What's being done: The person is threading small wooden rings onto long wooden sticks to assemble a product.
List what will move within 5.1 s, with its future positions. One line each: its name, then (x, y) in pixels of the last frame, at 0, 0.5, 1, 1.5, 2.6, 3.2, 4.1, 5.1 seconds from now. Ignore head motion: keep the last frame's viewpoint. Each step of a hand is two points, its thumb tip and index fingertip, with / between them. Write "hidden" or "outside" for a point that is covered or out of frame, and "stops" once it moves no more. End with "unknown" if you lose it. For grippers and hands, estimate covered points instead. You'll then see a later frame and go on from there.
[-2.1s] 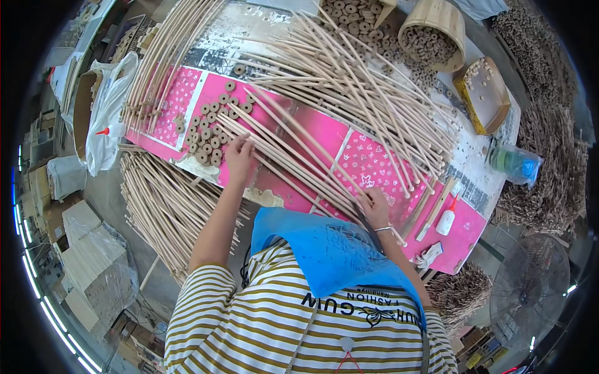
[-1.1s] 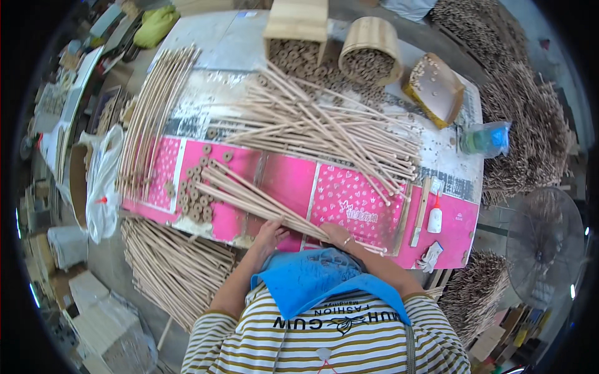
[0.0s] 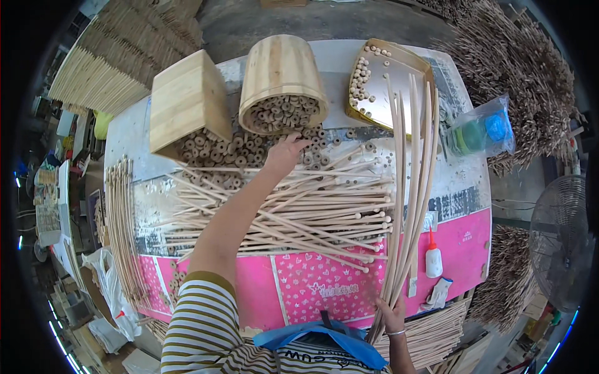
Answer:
bundle of long wooden sticks: (409, 206) (400, 193) (396, 195) (398, 195) (282, 253) (253, 282) (211, 261) (242, 277)
handful of small wooden rings: hidden hidden (294, 147) (282, 142) (190, 227) (179, 254) (182, 258) (171, 258)
left hand: (298, 156)/(309, 140) (305, 162)/(309, 141) (299, 164)/(303, 146) (281, 137)/(284, 131) (176, 216)/(187, 209) (168, 238)/(179, 243) (175, 245)/(183, 242) (159, 249)/(166, 246)
right hand: (378, 301)/(385, 289) (377, 294)/(383, 286) (375, 294)/(380, 285) (377, 295)/(382, 287) (353, 342)/(354, 329) (348, 348)/(348, 335) (314, 306)/(310, 291) (336, 334)/(337, 326)

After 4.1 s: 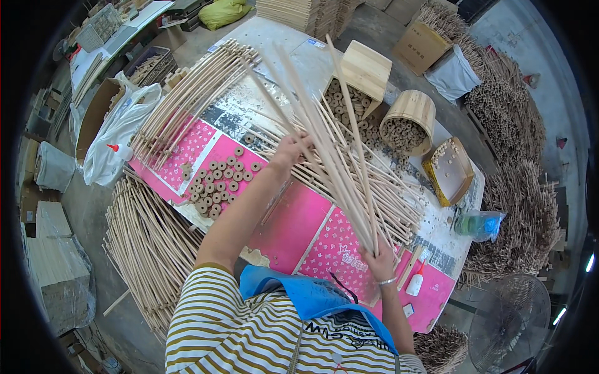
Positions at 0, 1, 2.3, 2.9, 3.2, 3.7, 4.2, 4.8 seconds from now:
bundle of long wooden sticks: (337, 168) (337, 198) (360, 153) (320, 203) (320, 205) (323, 204) stops
handful of small wooden rings: (299, 150) (257, 143) (282, 158) (249, 141) (249, 140) (251, 138) stops
left hand: (312, 137)/(314, 141) (256, 128)/(265, 133) (286, 144)/(291, 147) (251, 131)/(246, 124) (252, 130)/(248, 122) (254, 129)/(250, 120) (258, 132)/(257, 122) (259, 131)/(260, 125)
right hand: (363, 251)/(366, 239) (363, 283)/(363, 279) (385, 225)/(388, 220) (357, 286)/(357, 281) (359, 288)/(359, 282) stops

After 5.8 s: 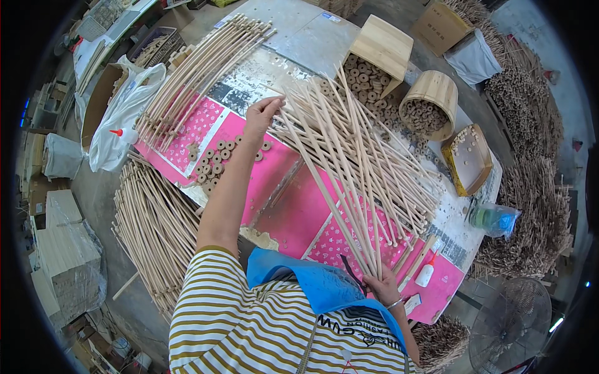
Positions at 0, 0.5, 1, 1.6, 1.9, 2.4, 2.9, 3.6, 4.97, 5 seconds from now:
bundle of long wooden sticks: (343, 190) (372, 157) (435, 132) (443, 140) (372, 178) (358, 184) (365, 155) (345, 170) (332, 191) (332, 192)
handful of small wooden rings: (271, 111) (324, 147) (298, 141) (312, 133) (283, 127) (279, 124) (273, 128) (266, 134) stops
left hand: (279, 102)/(283, 98) (340, 145)/(346, 141) (314, 134)/(318, 128) (313, 120)/(320, 120) (282, 115)/(288, 109) (282, 119)/(283, 105) (337, 167)/(354, 142) (263, 121)/(270, 117) (270, 122)/(272, 113) (270, 123)/(273, 115)
right hand: (366, 276)/(366, 270) (368, 230)/(374, 215) (434, 214)/(439, 208) (420, 240)/(426, 228) (381, 272)/(382, 264) (374, 277)/(374, 271) (371, 240)/(373, 232) (373, 259)/(374, 256) (365, 275)/(366, 272) (365, 275)/(365, 271)

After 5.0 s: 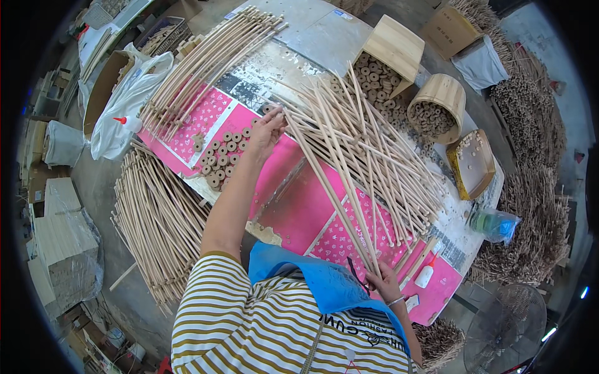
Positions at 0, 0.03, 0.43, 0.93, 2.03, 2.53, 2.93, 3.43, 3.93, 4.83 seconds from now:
bundle of long wooden sticks: (339, 189) (339, 189) (340, 191) (337, 193) (397, 147) (358, 188) (358, 189) (359, 186) (361, 182) (470, 170)
handful of small wooden rings: (277, 125) (278, 125) (277, 126) (277, 128) (293, 130) (270, 123) (272, 124) (276, 125) (282, 127) (375, 133)
left hand: (281, 116)/(282, 107) (281, 116)/(283, 109) (283, 116)/(285, 112) (282, 112)/(284, 115) (299, 116)/(301, 108) (266, 110)/(273, 107) (269, 109)/(276, 106) (269, 114)/(279, 114) (288, 116)/(289, 111) (380, 137)/(385, 131)
right hand: (368, 274)/(368, 270) (368, 273)/(368, 270) (369, 275)/(368, 272) (363, 274)/(361, 270) (396, 236)/(399, 231) (377, 272)/(378, 268) (376, 272)/(377, 269) (371, 271)/(373, 269) (368, 264)/(370, 262) (443, 238)/(443, 235)

